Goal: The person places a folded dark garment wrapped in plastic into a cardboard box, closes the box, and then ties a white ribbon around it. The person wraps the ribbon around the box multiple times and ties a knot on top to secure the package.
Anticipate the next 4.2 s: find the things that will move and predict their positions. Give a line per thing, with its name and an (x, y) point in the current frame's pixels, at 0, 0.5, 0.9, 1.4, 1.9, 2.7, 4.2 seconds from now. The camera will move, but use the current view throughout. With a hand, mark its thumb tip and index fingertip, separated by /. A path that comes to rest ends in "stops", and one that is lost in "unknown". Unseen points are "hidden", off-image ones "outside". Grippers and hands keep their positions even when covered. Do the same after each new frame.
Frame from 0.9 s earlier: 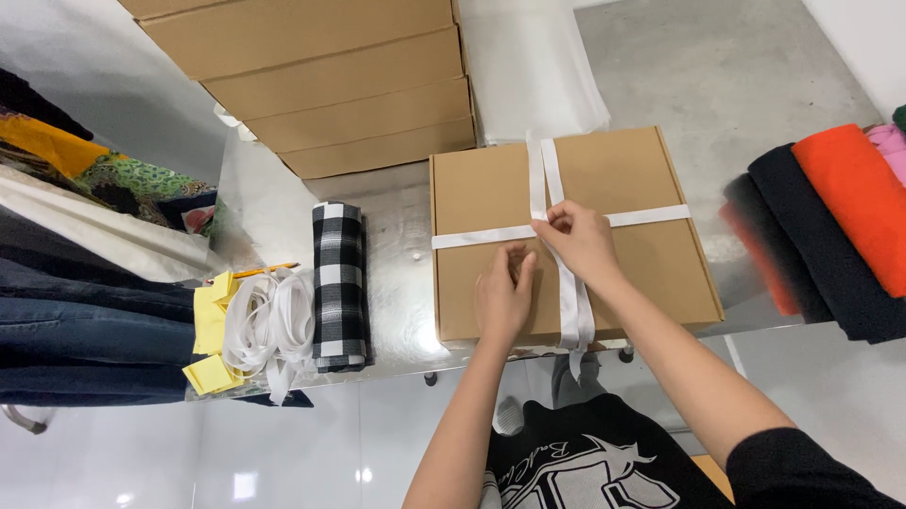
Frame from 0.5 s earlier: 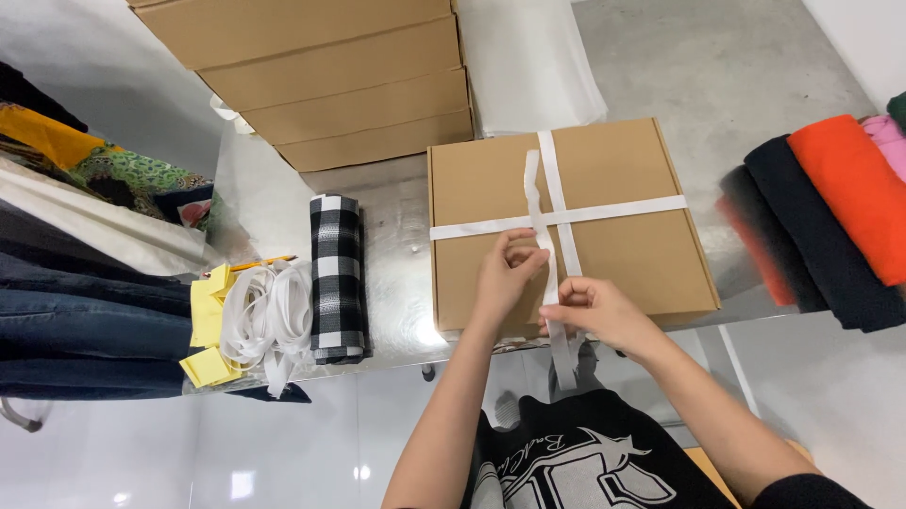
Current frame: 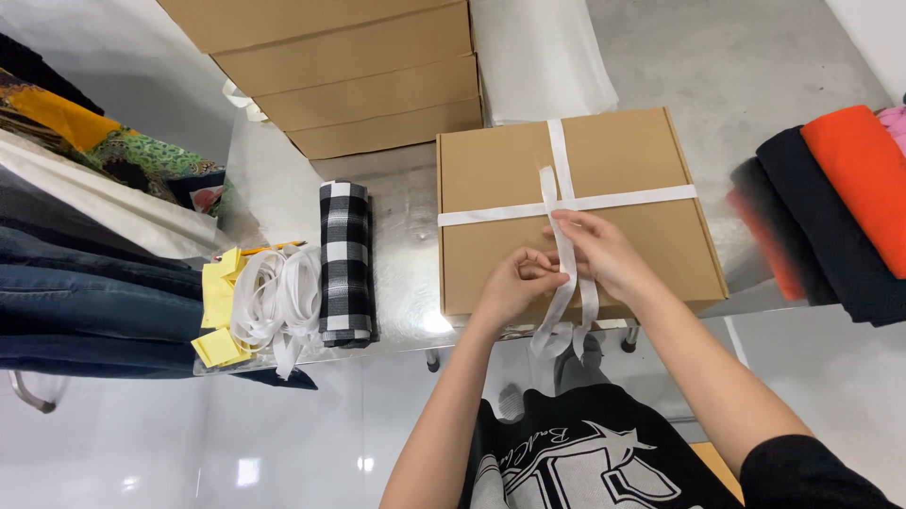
white ribbon: (562, 233) (569, 237) (561, 229) (559, 210) (556, 210) (558, 213) (563, 218)
left hand: (569, 277)/(551, 265) (531, 253)/(531, 249) (521, 244)/(523, 239) (550, 200)/(532, 171) (556, 111)/(537, 97) (546, 118)/(540, 118) (602, 216)/(591, 235)
right hand: (559, 223)/(553, 216) (578, 265)/(554, 266) (565, 250)/(549, 250) (557, 217)/(544, 219) (538, 152)/(541, 151) (541, 136)/(546, 132) (538, 142)/(540, 142)

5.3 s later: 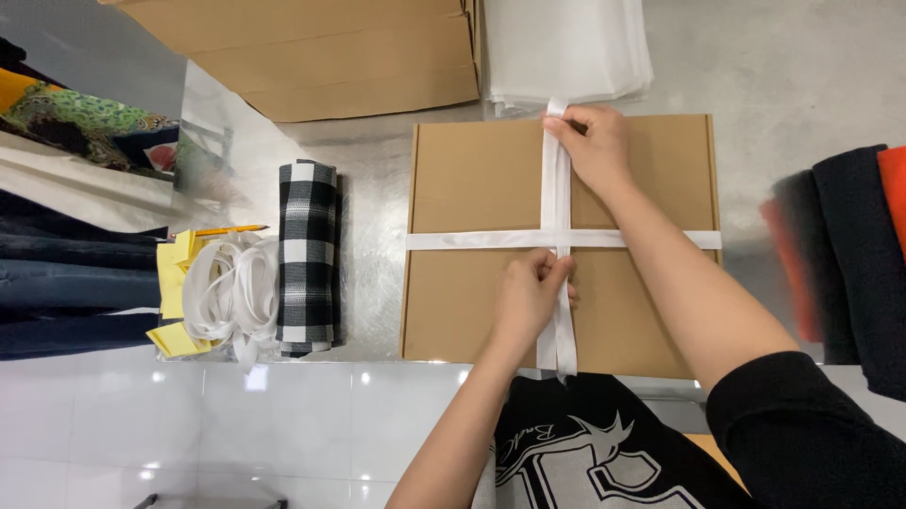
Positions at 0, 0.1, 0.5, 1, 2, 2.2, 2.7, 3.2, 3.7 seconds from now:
white ribbon: (556, 238) (557, 240) (551, 243) (554, 264) (565, 269) (564, 268) (552, 267) stops
left hand: (576, 264)/(571, 282) (575, 268)/(568, 284) (541, 252)/(537, 264) (535, 266)/(533, 259) (528, 273)/(564, 272) (528, 278)/(565, 275) (533, 273)/(532, 252) (508, 277)/(512, 278) (552, 218)/(545, 238)
right hand: (544, 122)/(547, 129) (546, 118)/(549, 127) (655, 132)/(643, 148) (631, 248)/(620, 260) (626, 304)/(637, 289) (613, 295)/(627, 291) (605, 294)/(601, 300) (624, 293)/(618, 303) (590, 230)/(583, 248)

